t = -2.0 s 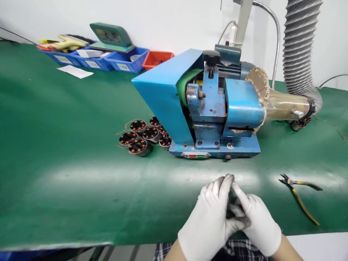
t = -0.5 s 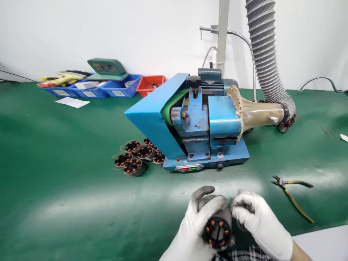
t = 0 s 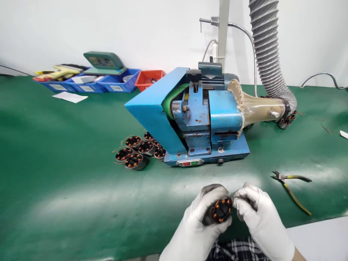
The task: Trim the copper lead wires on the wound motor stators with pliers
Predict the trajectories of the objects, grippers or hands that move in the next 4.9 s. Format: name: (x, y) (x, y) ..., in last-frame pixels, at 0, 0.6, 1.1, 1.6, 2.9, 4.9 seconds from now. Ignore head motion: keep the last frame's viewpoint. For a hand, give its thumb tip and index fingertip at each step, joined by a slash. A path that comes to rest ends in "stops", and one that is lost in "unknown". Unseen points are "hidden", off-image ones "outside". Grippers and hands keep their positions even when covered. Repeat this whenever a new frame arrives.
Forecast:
yellow-handled cutting pliers: (286, 183) (286, 183) (286, 183) hidden (295, 183) (302, 178)
copper-wound motor stator: (220, 210) (221, 207) (216, 205) hidden (223, 204) hidden
left hand: (222, 219)/(226, 201) (215, 209)/(228, 202) (219, 218)/(220, 195) (226, 200)/(230, 202) (228, 217)/(220, 185) unknown
right hand: (238, 198)/(236, 210) (231, 194)/(229, 207) (264, 185)/(253, 191) unknown

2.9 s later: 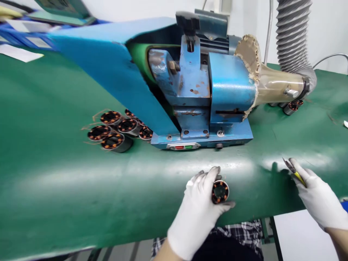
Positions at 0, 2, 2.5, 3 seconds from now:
yellow-handled cutting pliers: (295, 173) (334, 175) (284, 168) (282, 207)
copper-wound motor stator: (220, 191) hidden hidden (231, 229)
right hand: (295, 177)/(292, 162) (275, 186)/(262, 183) (276, 169)/(284, 156) (266, 214)/(253, 212)

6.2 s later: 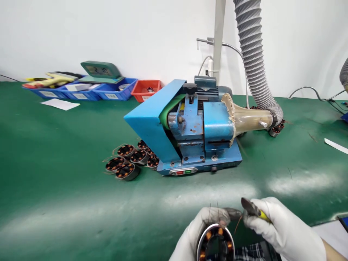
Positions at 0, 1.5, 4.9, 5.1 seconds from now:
yellow-handled cutting pliers: (257, 212) (270, 189) stops
copper-wound motor stator: (216, 246) (247, 222) hidden hidden
left hand: (228, 216)/(236, 224) (237, 207)/(229, 202) unknown
right hand: (244, 215)/(251, 233) (234, 232)/(250, 206) (288, 165)/(284, 154) (292, 142)/(293, 136)

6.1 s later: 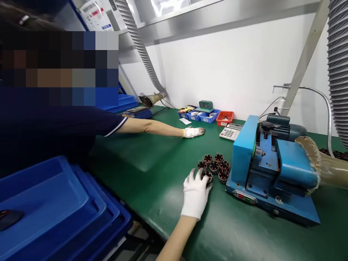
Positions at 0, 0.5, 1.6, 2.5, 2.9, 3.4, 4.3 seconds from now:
copper-wound motor stator: (207, 178) (271, 253) (270, 257) (270, 258) (268, 258) (278, 260) (279, 259)
left hand: (208, 185)/(210, 181) outside/(256, 220) outside/(269, 232) outside/(270, 234) outside/(270, 239) outside/(283, 229) outside
right hand: (281, 202)/(280, 187) (266, 249)/(263, 240) (284, 257)/(279, 257) (281, 255)/(276, 257) outside outside/(277, 249) outside

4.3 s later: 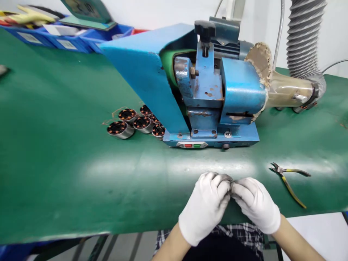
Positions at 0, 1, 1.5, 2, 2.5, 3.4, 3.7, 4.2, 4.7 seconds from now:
yellow-handled cutting pliers: (284, 175) (284, 175) (284, 175) (284, 175) (284, 175) (284, 175) (284, 175) (282, 175) (264, 209)
copper-wound motor stator: (225, 190) (226, 217) (225, 206) (222, 206) (216, 203) (220, 191) (215, 189) hidden hidden
left hand: (226, 193)/(232, 189) (215, 210)/(230, 195) (220, 212)/(233, 187) (224, 227)/(234, 201) (222, 217)/(240, 211) (213, 193)/(229, 184) (218, 197)/(221, 180) (226, 192)/(230, 183) (228, 193)/(232, 196)
right hand: (239, 192)/(229, 191) (241, 196)/(239, 209) (243, 198)/(238, 196) (247, 199)/(240, 208) (243, 196)/(239, 208) (232, 182)/(230, 195) (233, 185)/(227, 191) (279, 180)/(288, 163) (261, 216)/(252, 205)

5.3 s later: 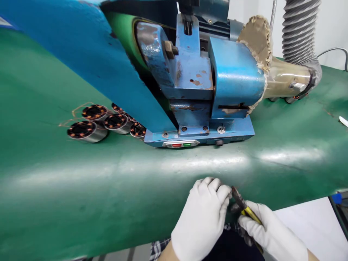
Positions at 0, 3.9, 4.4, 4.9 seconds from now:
yellow-handled cutting pliers: (245, 208) (294, 163) (319, 223) (318, 200)
right hand: (241, 220)/(236, 212) (279, 164)/(274, 155) (272, 215)/(260, 216) (275, 202)/(261, 202)

